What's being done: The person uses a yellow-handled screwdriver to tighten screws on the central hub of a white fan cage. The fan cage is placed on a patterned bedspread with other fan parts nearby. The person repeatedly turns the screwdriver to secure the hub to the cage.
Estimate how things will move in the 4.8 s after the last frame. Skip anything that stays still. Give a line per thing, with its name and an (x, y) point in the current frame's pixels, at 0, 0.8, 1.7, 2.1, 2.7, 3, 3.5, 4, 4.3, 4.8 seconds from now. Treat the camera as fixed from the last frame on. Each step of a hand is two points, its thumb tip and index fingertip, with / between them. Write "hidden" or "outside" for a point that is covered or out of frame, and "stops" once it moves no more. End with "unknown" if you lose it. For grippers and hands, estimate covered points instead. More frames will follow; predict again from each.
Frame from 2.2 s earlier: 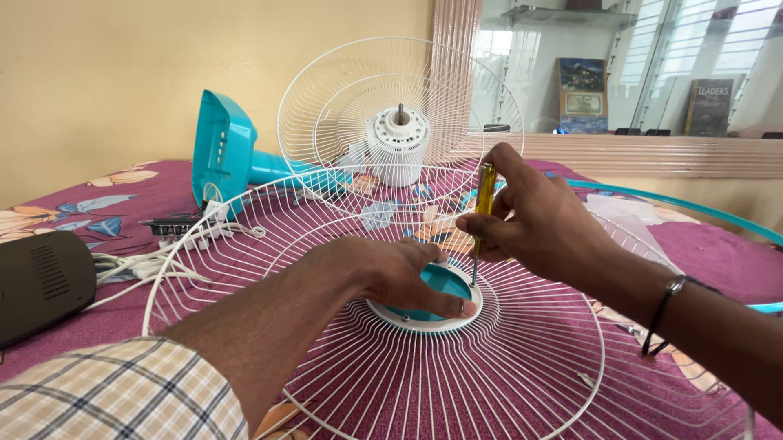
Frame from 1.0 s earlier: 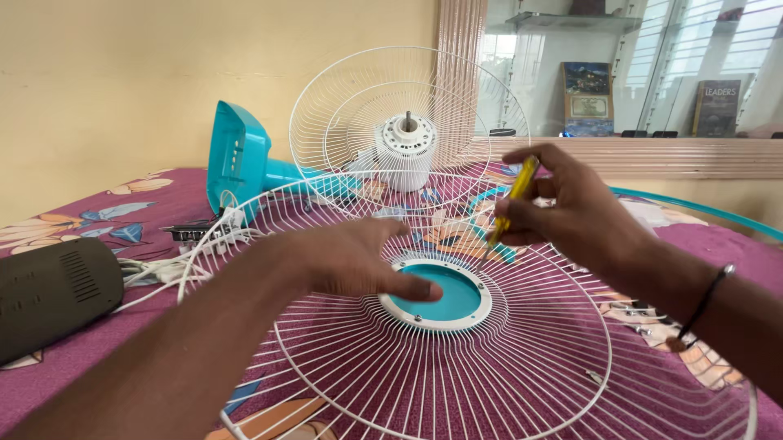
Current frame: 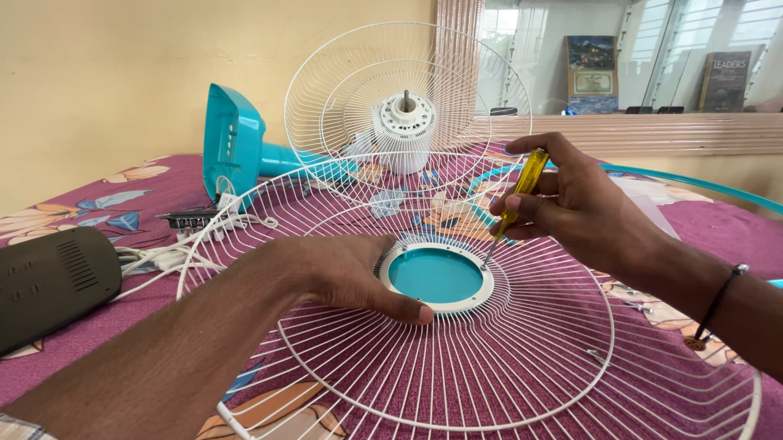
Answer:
yellow-handled screwdriver: (519, 197) (506, 196) (483, 200) (494, 197) (525, 178) (520, 196) (516, 196) (494, 197) (487, 194) (515, 194)
left hand: (431, 315)/(380, 247) (431, 319)/(383, 259) (431, 322)/(385, 257) (431, 320)/(383, 262) (430, 323)/(388, 269) (431, 321)/(385, 266) (430, 318)/(386, 266) (428, 320)/(384, 269) (431, 319)/(382, 260) (433, 318)/(381, 258)
right hand: (508, 199)/(506, 150) (489, 196)/(489, 151) (460, 204)/(477, 182) (464, 198)/(498, 176) (517, 181)/(528, 152) (508, 197)/(509, 152) (507, 192)/(506, 159) (473, 202)/(487, 175) (464, 199)/(489, 178) (486, 191)/(525, 177)

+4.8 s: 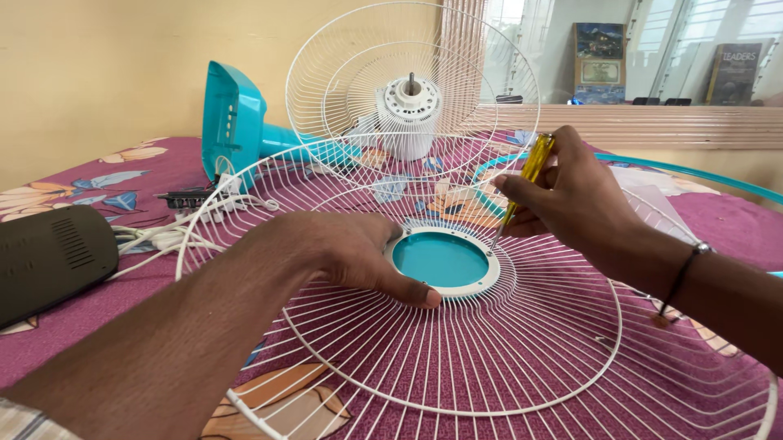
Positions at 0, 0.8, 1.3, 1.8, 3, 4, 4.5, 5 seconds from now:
yellow-handled screwdriver: (526, 178) (524, 178) (526, 179) (514, 176) (503, 185) (562, 157) (532, 182) (504, 181)
left hand: (439, 302)/(385, 242) (439, 303)/(392, 241) (440, 301)/(390, 244) (439, 303)/(393, 249) (433, 309)/(386, 263) (434, 301)/(388, 244) (434, 298)/(387, 242) (436, 304)/(389, 256)
right hand: (496, 174)/(536, 161) (512, 177)/(515, 141) (514, 180)/(518, 143) (499, 183)/(506, 157) (476, 189)/(501, 160) (548, 153)/(568, 114) (519, 183)/(528, 140) (490, 179)/(492, 156)

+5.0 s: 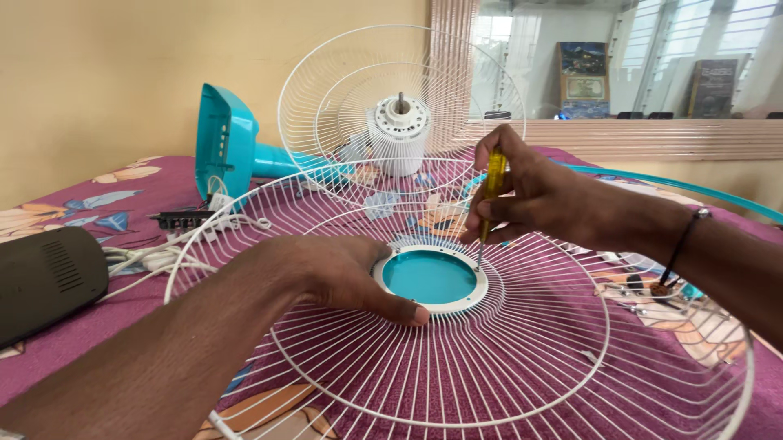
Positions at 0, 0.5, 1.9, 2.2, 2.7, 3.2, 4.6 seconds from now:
yellow-handled screwdriver: (492, 197) (489, 199) (509, 200) (535, 188) (523, 199) (495, 195) (502, 198)
left hand: (428, 321)/(382, 272) (427, 325)/(379, 272) (430, 325)/(382, 274) (429, 318)/(382, 259) (428, 318)/(380, 257) (431, 320)/(382, 266) (427, 327)/(380, 275)
right hand: (478, 195)/(479, 173) (472, 203)/(479, 171) (485, 194)/(516, 171) (519, 186)/(535, 156) (504, 199)/(516, 156) (484, 200)/(479, 171) (467, 198)/(499, 172)

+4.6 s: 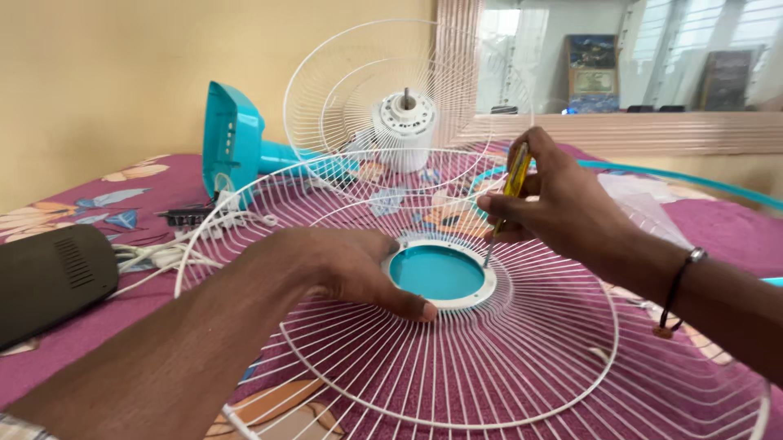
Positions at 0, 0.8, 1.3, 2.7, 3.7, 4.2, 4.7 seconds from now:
yellow-handled screwdriver: (510, 193) (550, 165) (528, 191) (523, 191) (509, 196) (496, 196) (518, 191)
left hand: (435, 321)/(387, 270) (435, 316)/(387, 264) (435, 314)/(388, 255) (438, 315)/(393, 259) (438, 316)/(386, 252) (437, 316)/(385, 257) (440, 319)/(390, 263)
right hand: (475, 193)/(508, 167) (530, 163)/(553, 116) (515, 195)/(522, 145) (512, 195)/(513, 143) (493, 199)/(497, 165) (475, 207)/(487, 166) (488, 192)/(521, 169)

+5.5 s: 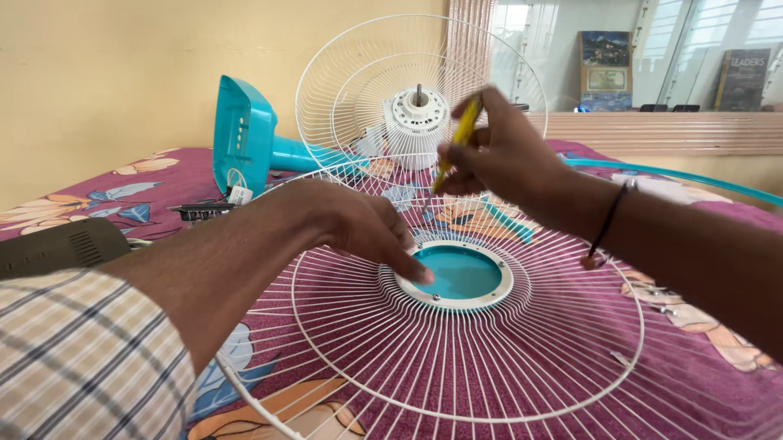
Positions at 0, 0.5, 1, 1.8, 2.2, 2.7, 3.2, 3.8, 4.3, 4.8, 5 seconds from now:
yellow-handled screwdriver: (454, 149) (453, 172) (451, 172) (461, 170) (457, 175) (451, 180) (451, 180) (442, 180) (440, 179) (452, 165) (449, 171)
left hand: (432, 284)/(390, 275) (394, 244)/(399, 233) (394, 234)/(395, 223) (399, 247)/(395, 230) (406, 246)/(397, 233) (405, 246)/(398, 232) (407, 246)/(401, 242) stops
right hand: (443, 146)/(454, 120) (451, 165)/(461, 145) (447, 164)/(455, 141) (463, 157)/(467, 140) (460, 164)/(459, 142) (452, 170)/(449, 151) (451, 170)/(449, 149) (438, 175)/(435, 147) (423, 172)/(451, 179) (456, 160)/(454, 130) (457, 164)/(456, 135)

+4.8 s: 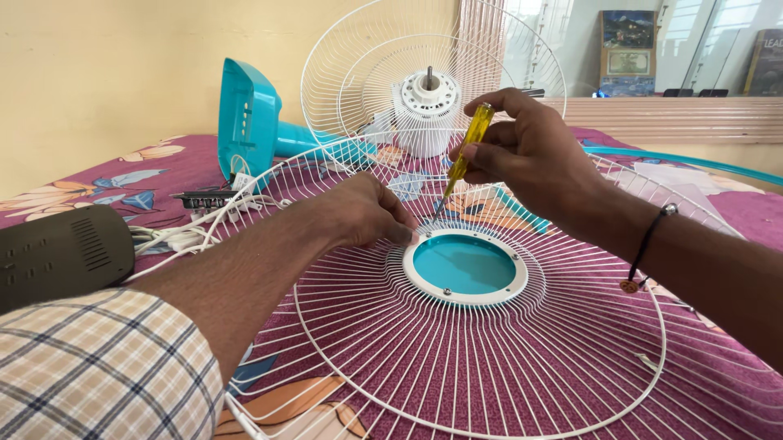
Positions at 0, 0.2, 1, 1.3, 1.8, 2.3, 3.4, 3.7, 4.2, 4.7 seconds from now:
yellow-handled screwdriver: (465, 152) (462, 158) (458, 165) (460, 162) (459, 164) (451, 166) (488, 140) (471, 154) (464, 169) (458, 169)
right hand: (470, 146)/(468, 113) (471, 151)/(470, 119) (465, 156)/(461, 128) (467, 153)/(464, 125) (460, 159)/(461, 125) (451, 168)/(442, 117) (485, 134)/(488, 111) (475, 150)/(467, 109) (469, 163)/(457, 125) (456, 167)/(448, 122)

